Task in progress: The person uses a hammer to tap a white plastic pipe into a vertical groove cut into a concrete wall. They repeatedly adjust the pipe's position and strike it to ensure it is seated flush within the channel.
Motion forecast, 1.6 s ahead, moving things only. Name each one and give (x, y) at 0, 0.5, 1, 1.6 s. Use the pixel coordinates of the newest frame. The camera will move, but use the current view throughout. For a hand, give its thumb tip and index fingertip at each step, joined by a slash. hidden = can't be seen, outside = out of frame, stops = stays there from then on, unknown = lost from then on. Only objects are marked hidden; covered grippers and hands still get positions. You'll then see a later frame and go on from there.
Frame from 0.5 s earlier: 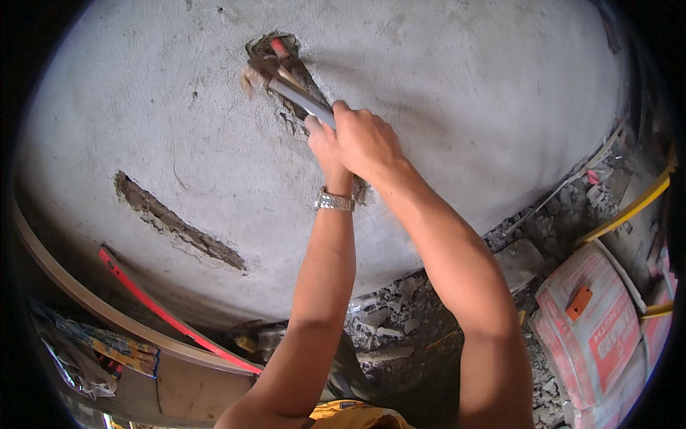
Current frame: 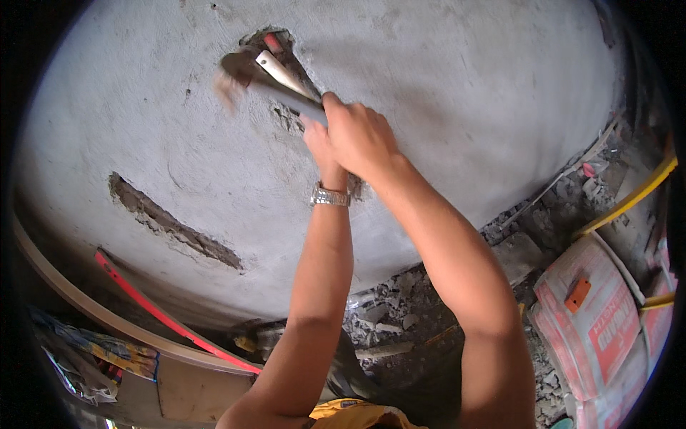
claw hammer with grey handle: (292, 99) (438, 214) (437, 205) (432, 273)
short white plastic pipe: (289, 80) (290, 82) (315, 76) (363, 130)
left hand: (330, 109)/(328, 113) (309, 112)/(303, 122) (338, 98)/(338, 116) (392, 178)/(386, 183)
right hand: (321, 123)/(336, 116) (416, 227)/(422, 241) (423, 213)/(427, 229) (427, 217)/(432, 216)

